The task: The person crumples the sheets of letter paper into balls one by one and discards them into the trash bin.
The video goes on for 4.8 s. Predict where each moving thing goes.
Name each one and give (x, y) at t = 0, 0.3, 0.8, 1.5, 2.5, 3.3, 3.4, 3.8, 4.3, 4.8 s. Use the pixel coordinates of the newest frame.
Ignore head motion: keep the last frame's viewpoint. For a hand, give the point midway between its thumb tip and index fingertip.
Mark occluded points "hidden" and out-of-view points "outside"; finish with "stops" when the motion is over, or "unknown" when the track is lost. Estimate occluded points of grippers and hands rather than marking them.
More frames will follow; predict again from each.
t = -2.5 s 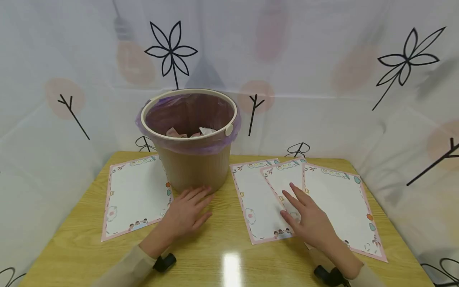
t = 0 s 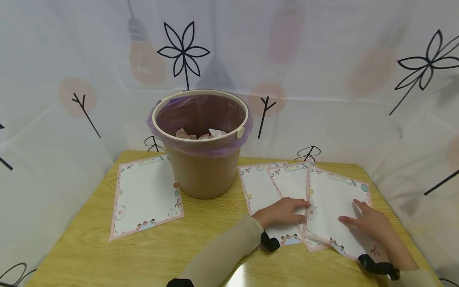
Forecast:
white letter paper with pink border: (337, 209) (326, 206) (317, 200) (315, 184) (307, 183) (298, 190) (296, 190) (287, 189) (288, 184) (289, 184)
left hand: (316, 212) (319, 205) (317, 197) (307, 188) (306, 194) (296, 195) (295, 194) (293, 189) (292, 185) (288, 177)
right hand: (356, 210) (344, 202) (331, 197) (326, 183) (314, 179) (307, 180) (306, 181) (305, 181) (303, 180) (300, 181)

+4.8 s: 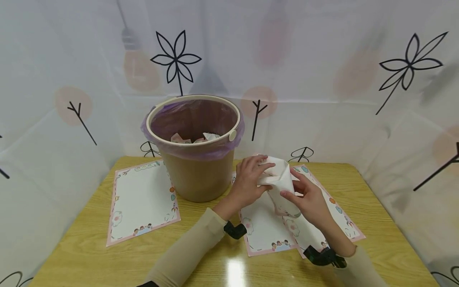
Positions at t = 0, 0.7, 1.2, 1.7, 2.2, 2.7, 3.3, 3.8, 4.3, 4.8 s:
white letter paper with pink border: (280, 183) (273, 188) (270, 191) (269, 187) (267, 185) (267, 180) (270, 183) stops
left hand: (280, 177) (277, 175) (271, 175) (275, 175) (281, 177) (280, 178) (275, 178) (275, 179) (277, 182) (279, 185)
right hand: (292, 181) (288, 184) (289, 182) (287, 181) (286, 179) (283, 180) (285, 179) (283, 177) (284, 179) (286, 181)

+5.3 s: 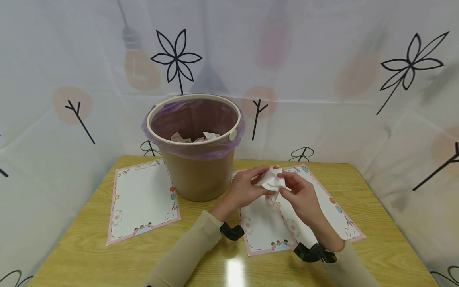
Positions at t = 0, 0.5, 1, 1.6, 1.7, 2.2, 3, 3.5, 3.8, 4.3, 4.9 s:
white letter paper with pink border: (272, 183) (271, 184) (271, 184) (270, 186) (268, 188) (265, 192) (266, 192) (266, 193) (266, 195) (266, 193) (267, 188)

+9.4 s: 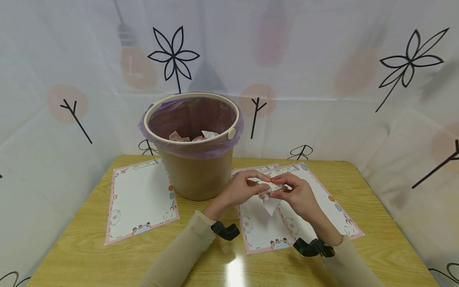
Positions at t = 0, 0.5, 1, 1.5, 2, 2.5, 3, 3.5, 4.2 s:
white letter paper with pink border: (270, 193) (270, 191) (271, 189) (272, 190) (273, 190) (276, 188) (278, 181) (280, 167) (280, 142)
left hand: (277, 185) (275, 185) (278, 189) (279, 189) (269, 184) (242, 187) (197, 183) (149, 148) (142, 119)
right hand: (277, 189) (279, 183) (279, 186) (280, 190) (280, 189) (285, 186) (288, 179) (290, 165) (291, 141)

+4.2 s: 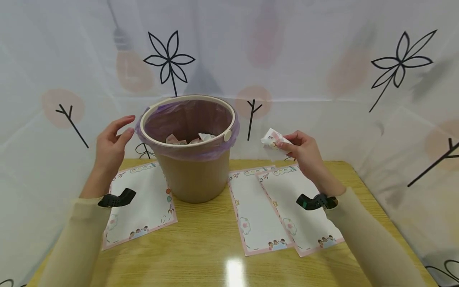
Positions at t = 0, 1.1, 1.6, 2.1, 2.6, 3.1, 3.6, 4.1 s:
white letter paper with pink border: (275, 143) (256, 103) (231, 96) (214, 103) (212, 108) (184, 138) stops
left hand: (138, 122) (150, 126) stops
right hand: (286, 142) (266, 105) (238, 93) (219, 96) (212, 100) (207, 105) (215, 111) (236, 109)

